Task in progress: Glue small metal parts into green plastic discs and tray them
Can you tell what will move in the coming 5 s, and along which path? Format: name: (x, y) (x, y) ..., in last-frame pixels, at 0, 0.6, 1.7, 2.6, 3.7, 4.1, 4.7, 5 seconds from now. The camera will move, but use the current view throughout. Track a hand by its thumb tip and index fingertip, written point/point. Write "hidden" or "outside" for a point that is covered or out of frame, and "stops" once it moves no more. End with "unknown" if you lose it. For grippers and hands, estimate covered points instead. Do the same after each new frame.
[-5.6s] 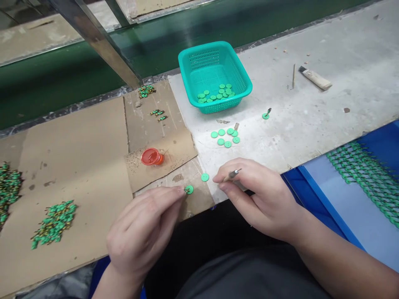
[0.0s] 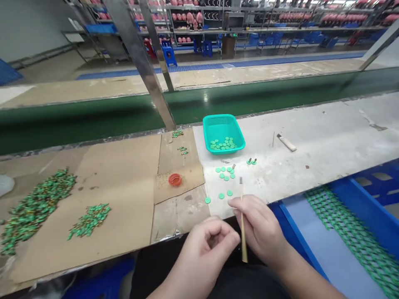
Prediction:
wooden glue applicator stick: (243, 220) (238, 200) (184, 172) (184, 177) (193, 206) (194, 206) (197, 204) (194, 174)
green plastic disc: (208, 200) (185, 201) (182, 206) stops
left hand: (233, 229)/(228, 246) (183, 209)/(189, 202) (188, 221)/(191, 215) (187, 221)/(190, 213) (187, 222)/(192, 218) (186, 224)/(190, 221) (188, 225)/(190, 221) (190, 223)/(189, 215)
right hand: (241, 211)/(229, 205) (226, 189)/(215, 185) (167, 176)/(177, 186) (169, 180)/(176, 188) (184, 204)/(184, 211) (183, 204)/(185, 212) (184, 202)/(183, 208) (179, 180)/(181, 183)

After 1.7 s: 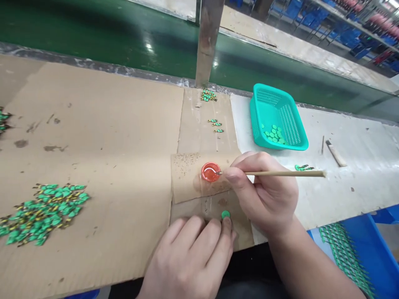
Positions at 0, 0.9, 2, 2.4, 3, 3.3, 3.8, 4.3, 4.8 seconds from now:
wooden glue applicator stick: (271, 174) (285, 188) (289, 247) (288, 246) (306, 250) (311, 190) (269, 165) (269, 166) (297, 253)
left hand: (224, 235)/(227, 226) (223, 234)/(227, 223) (225, 238)/(229, 230) (221, 239)/(226, 234) (224, 240)/(227, 234) (226, 236)/(227, 226) (224, 234)/(224, 231) (225, 233)/(225, 230) (227, 238)/(227, 231)
right hand: (226, 168)/(239, 190) (231, 177)/(240, 195) (256, 230)/(250, 239) (253, 229)/(249, 238) (253, 225)/(249, 234) (246, 181)/(251, 188) (219, 164)/(230, 182) (217, 165)/(227, 182) (258, 225)/(254, 236)

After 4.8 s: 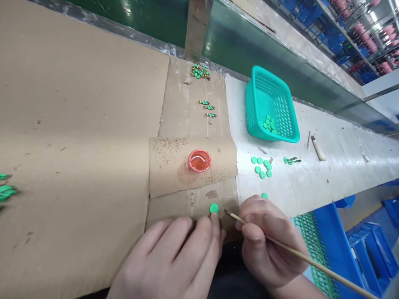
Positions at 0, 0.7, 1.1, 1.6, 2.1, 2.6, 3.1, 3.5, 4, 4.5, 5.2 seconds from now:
wooden glue applicator stick: (293, 252) (295, 250) (287, 254) (313, 249) (259, 255) (287, 256) (294, 271) (285, 253) outside outside (296, 200)
green plastic disc: (214, 208) (214, 208) (214, 208) (213, 208) (219, 213) (221, 216) stops
small green and gold part: hidden hidden hidden hidden hidden hidden hidden hidden hidden outside (229, 217)
left hand: (214, 234)/(214, 227) (212, 240)/(213, 230) (210, 240)/(212, 231) (214, 235)/(216, 225) (219, 234)/(221, 232) (197, 253)/(202, 238) unknown
right hand: (250, 221)/(246, 234) (245, 222)/(241, 233) (241, 227)/(234, 233) (266, 228)/(258, 219) (245, 228)/(235, 234) (267, 235)/(255, 235) (282, 262)/(260, 254) (269, 232)/(260, 242) unknown

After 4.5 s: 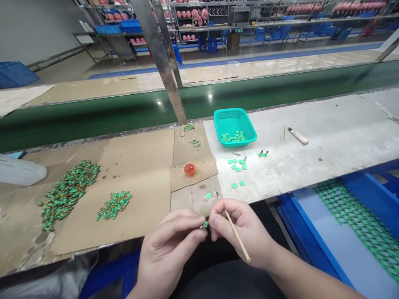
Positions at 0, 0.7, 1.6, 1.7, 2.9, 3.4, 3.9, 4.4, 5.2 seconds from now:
wooden glue applicator stick: (234, 231) (230, 173) (241, 174) (242, 176) (239, 174) (230, 175) (225, 177) (228, 177) (215, 181)
small green and gold part: (204, 225) (205, 193) (208, 193) (209, 193) (210, 194) (210, 195) (210, 195) (211, 195) hidden
left hand: (203, 229)/(205, 225) (202, 192)/(205, 193) (207, 194)/(210, 194) (208, 195)/(210, 196) (208, 195)/(212, 194) (209, 195)/(212, 194) (206, 195)/(212, 195) stops
right hand: (201, 221)/(210, 229) (226, 178)/(225, 173) (235, 183)/(232, 180) (236, 184)/(232, 183) (225, 190)/(223, 193) (218, 191)/(214, 194) (215, 192)/(210, 193) (216, 191)/(212, 196) (214, 192)/(208, 196)

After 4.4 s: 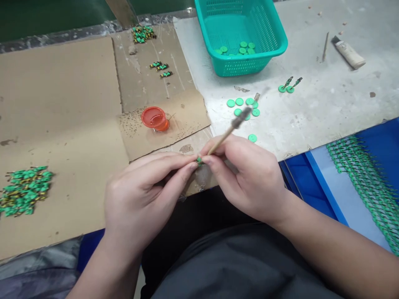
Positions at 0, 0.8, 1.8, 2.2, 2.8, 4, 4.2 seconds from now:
wooden glue applicator stick: (232, 128) (204, 138) (222, 141) (233, 113) (207, 124) (241, 125) (239, 129)
green plastic disc: (199, 160) hidden hidden (199, 160) (199, 161) (181, 177) (176, 197)
small green and gold part: (198, 162) hidden hidden (196, 162) (196, 162) (174, 165) (165, 181)
left hand: (189, 164)/(201, 162) (189, 165)/(201, 163) (188, 167)/(204, 161) (189, 167)/(204, 160) (187, 171)/(200, 158) (177, 158)/(178, 164) unknown
right hand: (207, 158)/(201, 167) (203, 159)/(192, 169) (204, 159)/(196, 165) (210, 147)/(205, 155) (207, 150)/(196, 160) (219, 147)/(217, 153) (219, 149)/(218, 156)

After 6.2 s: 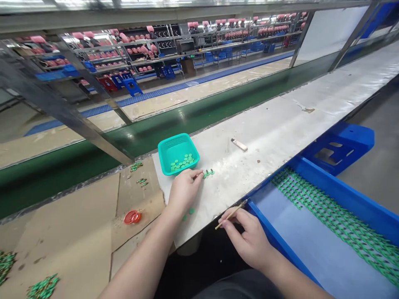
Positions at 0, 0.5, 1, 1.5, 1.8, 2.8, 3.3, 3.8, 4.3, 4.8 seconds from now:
wooden glue applicator stick: (231, 215) (199, 231) (202, 226) (160, 208) (136, 210) (139, 253) (139, 253) (146, 243) (127, 211) (131, 212)
green plastic disc: (185, 218) (185, 218) (180, 224) (148, 244) (154, 244) (156, 244) stops
left hand: (205, 172)/(200, 171) (202, 251)/(199, 272) (176, 224)/(179, 228) (143, 260)/(149, 250) (151, 260)/(152, 250) (153, 264)/(153, 253) (153, 269)/(158, 260) (152, 267)/(154, 257) (157, 262)/(154, 254) (154, 262)/(154, 256)
right hand: (223, 221)/(220, 225) (205, 236)/(198, 229) (194, 219)/(193, 226) (149, 212)/(140, 213) (125, 221)/(126, 225) (144, 248)/(134, 249) (139, 251)/(135, 252) (145, 244)/(140, 249) (121, 222)/(121, 228) (124, 222)/(124, 230)

